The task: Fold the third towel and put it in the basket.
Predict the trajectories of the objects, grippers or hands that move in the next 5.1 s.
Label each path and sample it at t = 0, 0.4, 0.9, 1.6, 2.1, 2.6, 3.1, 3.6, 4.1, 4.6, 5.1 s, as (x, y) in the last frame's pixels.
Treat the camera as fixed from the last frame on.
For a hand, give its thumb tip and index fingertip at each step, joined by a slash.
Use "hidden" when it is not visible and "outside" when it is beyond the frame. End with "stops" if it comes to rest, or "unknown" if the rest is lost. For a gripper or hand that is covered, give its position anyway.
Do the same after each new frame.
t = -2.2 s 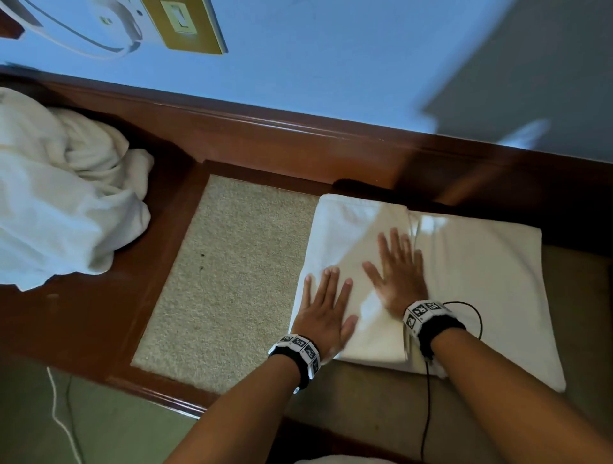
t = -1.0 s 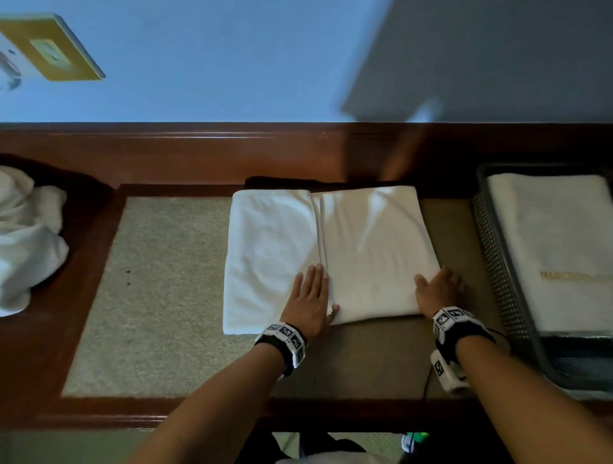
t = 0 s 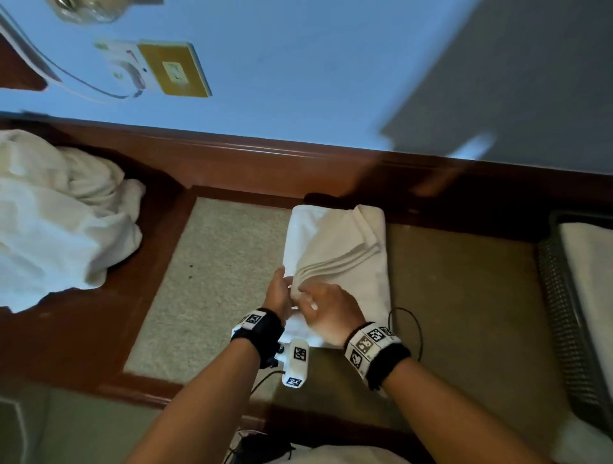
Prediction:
folded white towel with gold lettering: (340, 273) (334, 274) (330, 273) (330, 274) (330, 274) (330, 271) (328, 274) (330, 273) (332, 274) (327, 280) (313, 286)
left hand: (284, 269)/(305, 283) (313, 288)/(304, 289) (311, 267)/(297, 252) (290, 223)/(285, 239) (324, 253)/(329, 230) (298, 273)/(276, 275) (283, 287)/(267, 285) (290, 281)/(273, 256) (296, 289)/(283, 262) (306, 354)/(311, 306) (262, 291)/(278, 252)
right hand: (302, 297)/(306, 304) (345, 294)/(346, 268) (326, 288)/(340, 269) (327, 289)/(340, 260) (327, 291)/(340, 262) (327, 290)/(339, 262) (337, 305)/(345, 275) (345, 306)/(351, 278) (354, 308)/(381, 282) (356, 306)/(374, 274) (314, 312)/(350, 281)

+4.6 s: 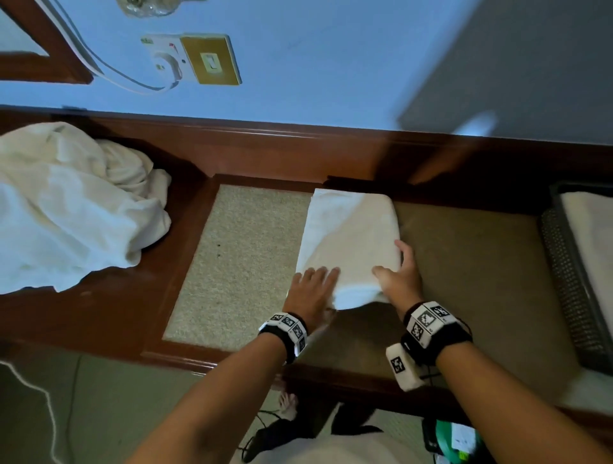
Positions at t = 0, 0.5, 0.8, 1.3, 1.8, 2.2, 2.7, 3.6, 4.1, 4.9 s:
folded white towel with gold lettering: (350, 249) (347, 239) (313, 265) (323, 294) (322, 295) (322, 290) (321, 290) (320, 289) (456, 252) outside
left hand: (332, 317)/(335, 273) (303, 242)/(314, 210) (291, 211)/(313, 176) (298, 238)/(301, 217) (295, 221)/(301, 221) (319, 269)/(322, 247) (307, 310)/(306, 282) (298, 286)/(302, 264) (429, 238)/(431, 209) outside/(593, 230)
right hand: (379, 268)/(395, 240) (349, 259)/(380, 232) (361, 215)/(376, 197) (369, 254)/(379, 237) (349, 226)/(350, 226) (329, 269)/(330, 246) (325, 309)/(330, 282) (346, 292)/(347, 266) (487, 256)/(501, 224) outside

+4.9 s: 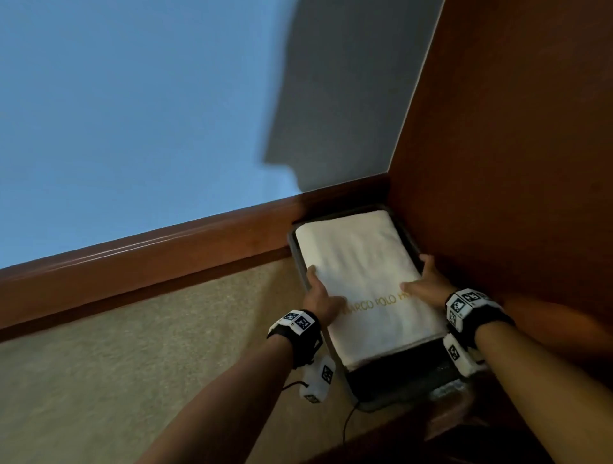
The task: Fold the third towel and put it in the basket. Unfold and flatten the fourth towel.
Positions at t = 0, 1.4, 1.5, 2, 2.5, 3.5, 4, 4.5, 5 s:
folded white towel with gold lettering: (366, 282) (369, 277) (368, 277) (372, 270) (324, 267) stops
left hand: (347, 300)/(312, 266) (339, 245)/(311, 239) (338, 248)/(303, 228) (327, 292)/(324, 272) (34, 443)/(36, 429) outside outside outside outside
right hand: (401, 284)/(418, 260) (403, 267)/(416, 259) (402, 264)/(416, 243) (364, 290)/(367, 277) (91, 388)/(98, 376) outside outside outside outside

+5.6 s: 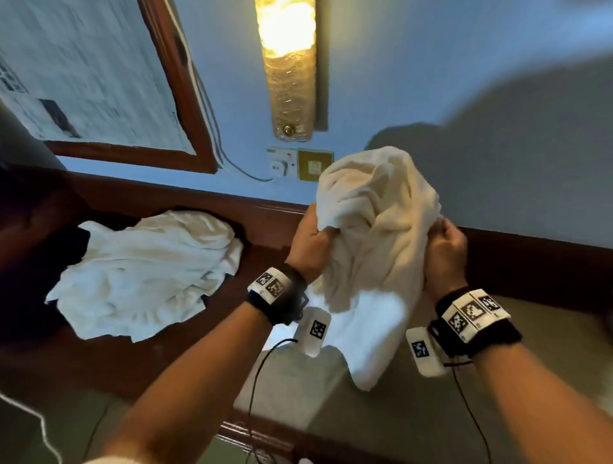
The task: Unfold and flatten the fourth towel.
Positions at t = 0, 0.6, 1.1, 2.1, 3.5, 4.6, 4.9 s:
crumpled white towel: (372, 258) (460, 377) (442, 358) (471, 359) (465, 357) (465, 331) (487, 354)
left hand: (342, 217)/(341, 194) (410, 387)/(376, 337) (363, 325)/(366, 311) (429, 287)/(429, 287) (379, 267)/(380, 276) (369, 267)/(363, 267) (428, 291)/(432, 294)
right hand: (430, 219)/(417, 229) (476, 355)/(472, 332) (438, 334)/(431, 327) (431, 294)/(420, 276) (421, 301)/(425, 311) (487, 295)/(483, 300) (443, 285)/(435, 280)

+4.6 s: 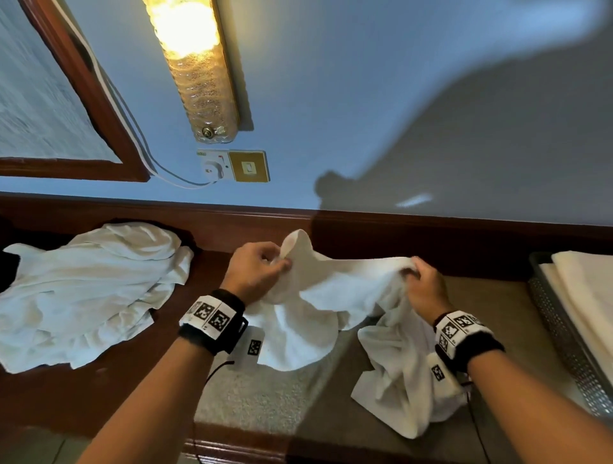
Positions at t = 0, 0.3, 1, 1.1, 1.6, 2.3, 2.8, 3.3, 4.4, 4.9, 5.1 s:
crumpled white towel: (369, 311) (380, 330) (389, 339) (392, 337) (384, 331) (376, 332) (365, 325) (361, 331) (363, 342) stops
left hand: (292, 261)/(288, 261) (350, 277)/(351, 280) (378, 279)/(373, 276) (357, 260)/(350, 273) (380, 285)/(369, 253) (371, 271)/(364, 270) (360, 289)/(353, 245) (313, 277)/(295, 276) (350, 264)/(352, 267) (359, 270)/(351, 265) (347, 265)/(346, 269)
right hand: (408, 274)/(404, 279) (361, 271)/(352, 266) (370, 264)/(368, 267) (384, 270)/(377, 267) (397, 258)/(383, 254) (388, 268)/(382, 261) (403, 274)/(393, 265) (426, 252)/(424, 277) (356, 265)/(351, 257) (356, 271)/(351, 261) (351, 270)/(350, 264)

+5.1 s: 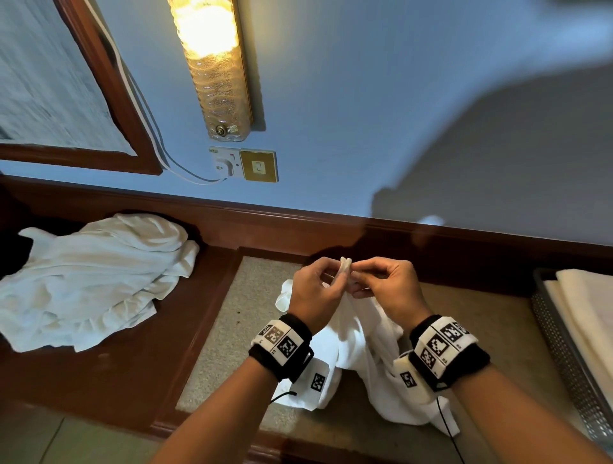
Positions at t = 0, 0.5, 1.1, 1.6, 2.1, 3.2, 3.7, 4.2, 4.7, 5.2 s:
crumpled white towel: (359, 344) (362, 335) (361, 309) (341, 314) (347, 307) (336, 320) (343, 317) (336, 324) (340, 326) (350, 324)
left hand: (349, 267)/(347, 271) (345, 267)/(334, 264) (315, 300)/(314, 302) (334, 246)/(341, 246) (290, 310)/(291, 304) (296, 284)/(298, 290) (321, 290)/(316, 295) (320, 280)/(323, 278) (307, 261)/(312, 265) (327, 256)/(342, 259)
right hand: (352, 273)/(351, 267) (340, 249)/(346, 251) (444, 158)/(443, 169) (336, 266)/(342, 253) (402, 260)/(400, 271) (347, 286)/(347, 285) (359, 275)/(361, 278) (323, 291)/(324, 273) (335, 288)/(332, 282) (344, 265)/(349, 264)

